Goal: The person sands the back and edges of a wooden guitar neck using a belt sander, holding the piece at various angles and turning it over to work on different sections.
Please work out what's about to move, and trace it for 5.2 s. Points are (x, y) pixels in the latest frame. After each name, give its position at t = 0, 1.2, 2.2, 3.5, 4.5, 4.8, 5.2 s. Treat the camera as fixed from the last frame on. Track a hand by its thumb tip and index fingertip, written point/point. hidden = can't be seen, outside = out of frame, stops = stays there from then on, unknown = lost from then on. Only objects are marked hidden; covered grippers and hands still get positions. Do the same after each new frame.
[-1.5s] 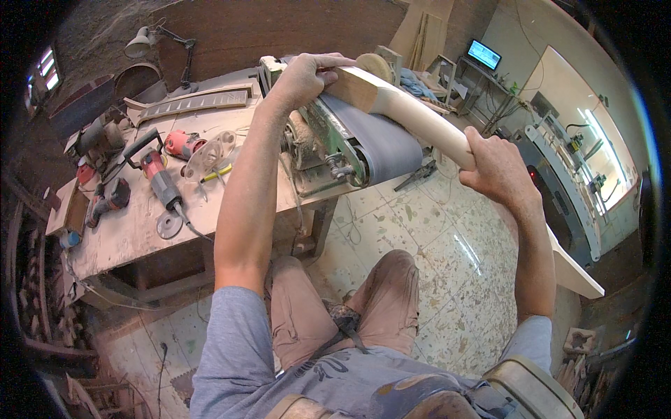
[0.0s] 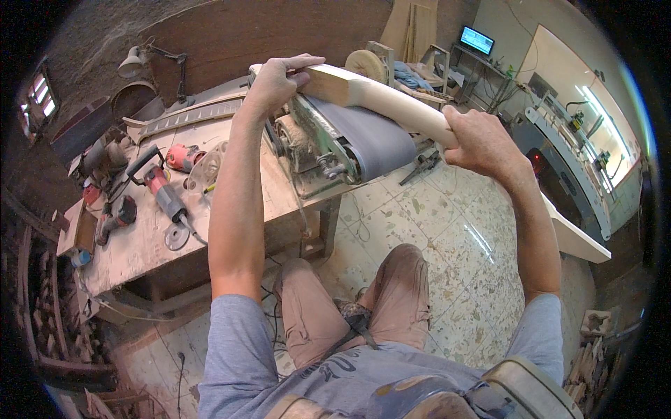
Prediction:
wooden guitar neck: (438, 127) (437, 129) (454, 126) (442, 132) (493, 139) (512, 161) (498, 175)
left hand: (308, 77)/(323, 59) (327, 64)/(324, 63) (338, 63)/(337, 62) (323, 59)/(325, 59) (385, 19)/(381, 14) (489, 50)/(477, 12) (501, 78)/(478, 37)
right hand: (456, 152)/(454, 127) (455, 160)/(458, 133) (480, 155)/(479, 131) (464, 164)/(466, 138) (499, 181)/(493, 147) (519, 221)/(479, 204) (497, 227)/(468, 210)

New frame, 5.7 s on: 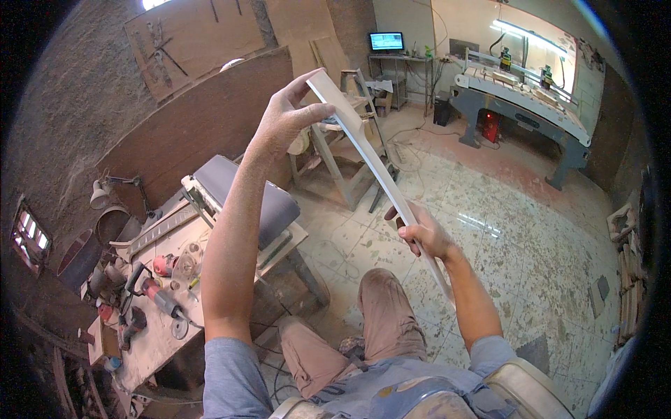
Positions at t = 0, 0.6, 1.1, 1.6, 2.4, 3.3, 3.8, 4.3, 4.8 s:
wooden guitar neck: (387, 183) (366, 184) (338, 164) (425, 209) (389, 180) (334, 168) (324, 167) stops
left hand: (333, 108)/(321, 76) (272, 131)/(272, 100) (218, 154)/(206, 122) (411, 242)/(430, 203) (354, 212)/(361, 160) (231, 152)/(238, 154) (222, 154)/(229, 157) (217, 157)/(225, 160) (218, 157)/(227, 160)
right hand: (403, 232)/(391, 219) (389, 221)/(384, 201) (369, 187)/(367, 156) (399, 190)/(406, 183) (381, 177)/(389, 162) (358, 179)/(345, 161) (347, 178)/(330, 159) stops

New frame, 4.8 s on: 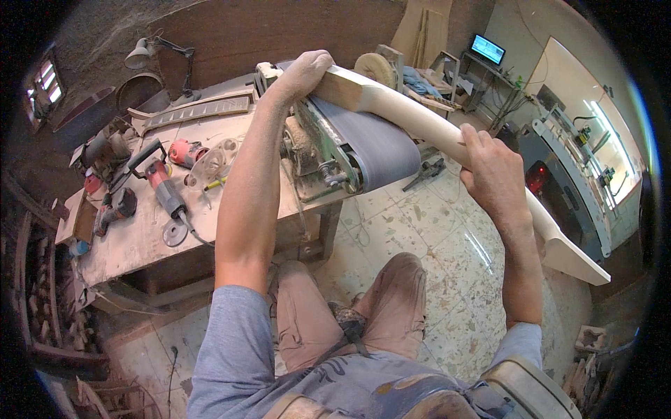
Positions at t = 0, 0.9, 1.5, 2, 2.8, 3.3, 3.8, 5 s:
right hand: (466, 165)/(468, 137) (474, 172)/(473, 136) (462, 167)/(465, 133) (466, 178)/(466, 135) (466, 181)/(467, 140) (469, 181)/(468, 139) (471, 156)/(471, 126) (471, 174)/(476, 144)

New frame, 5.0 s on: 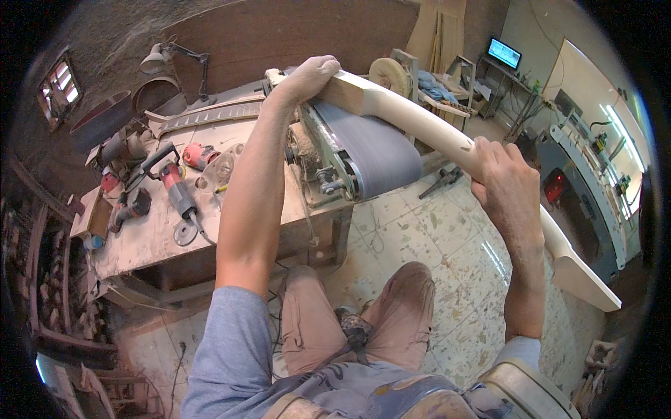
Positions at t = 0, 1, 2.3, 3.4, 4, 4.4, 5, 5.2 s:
wooden guitar neck: (459, 148) (518, 177) (511, 242) (499, 242) (487, 290) (478, 281) (494, 270) (491, 271)
left hand: (336, 64)/(337, 74) (446, 36)/(462, 67) (535, 194)/(530, 131) (519, 186)/(498, 141) (478, 298)/(523, 302) (473, 286)/(518, 290) (490, 278)/(537, 278) (494, 285)/(538, 285)
right hand: (479, 182)/(483, 151) (513, 212)/(522, 187) (489, 296)/(474, 277) (475, 290)/(473, 282) (468, 265)/(475, 259) (471, 255)/(472, 255) (476, 235)/(476, 239) (489, 233)/(485, 238)

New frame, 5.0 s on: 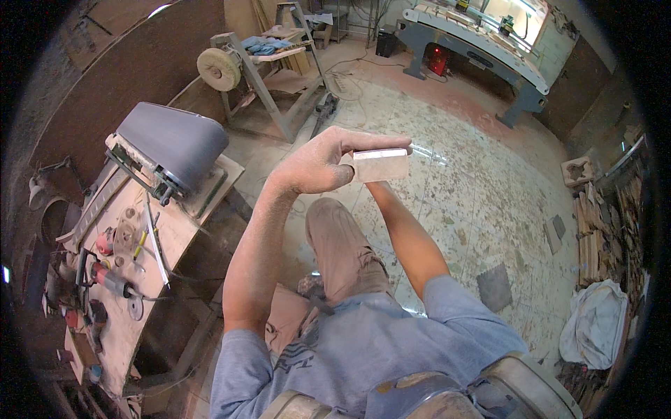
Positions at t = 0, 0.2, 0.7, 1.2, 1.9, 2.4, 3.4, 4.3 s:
wooden guitar neck: (380, 160) (374, 164) (372, 152) (274, 84) (253, 94) (245, 93) (250, 90) (240, 91)
left hand: (353, 172)/(408, 141) (358, 176)/(408, 146) (355, 176)/(403, 130) (140, 90)/(142, 65) (146, 101)/(150, 98) (143, 99)/(148, 100) (144, 98)/(148, 100) (138, 101)/(139, 103)
right hand: (354, 142)/(358, 145) (363, 132)/(363, 139) (341, 131)/(354, 128) (315, 103)/(271, 54) (293, 107)/(240, 72) (280, 106)/(231, 72) (279, 105)/(239, 71) (269, 103)/(230, 74)

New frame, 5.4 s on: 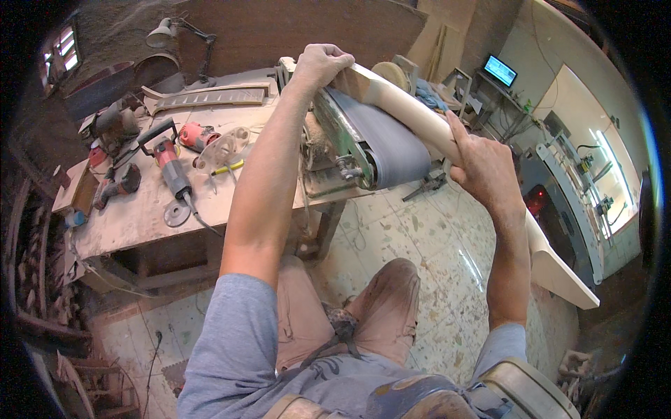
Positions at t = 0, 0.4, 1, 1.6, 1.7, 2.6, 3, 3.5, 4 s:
wooden guitar neck: (446, 139) (445, 143) (447, 145) (449, 140) (451, 141) (460, 155) (469, 151) (489, 131) (498, 283)
left hand: (352, 59)/(344, 62) (355, 59)/(346, 64) (356, 60)/(348, 63) (354, 59)/(346, 62) (353, 60)/(346, 63) (363, 65)/(355, 67) (367, 68)/(360, 68) outside (497, 293)/(515, 281)
right hand: (464, 170)/(453, 114) (462, 173)/(456, 118) (462, 177)/(459, 129) (461, 172)/(460, 124) (464, 174)/(463, 127) (479, 190)/(475, 142) (488, 184)/(484, 139) (487, 179)/(493, 155) (486, 249)/(485, 240)

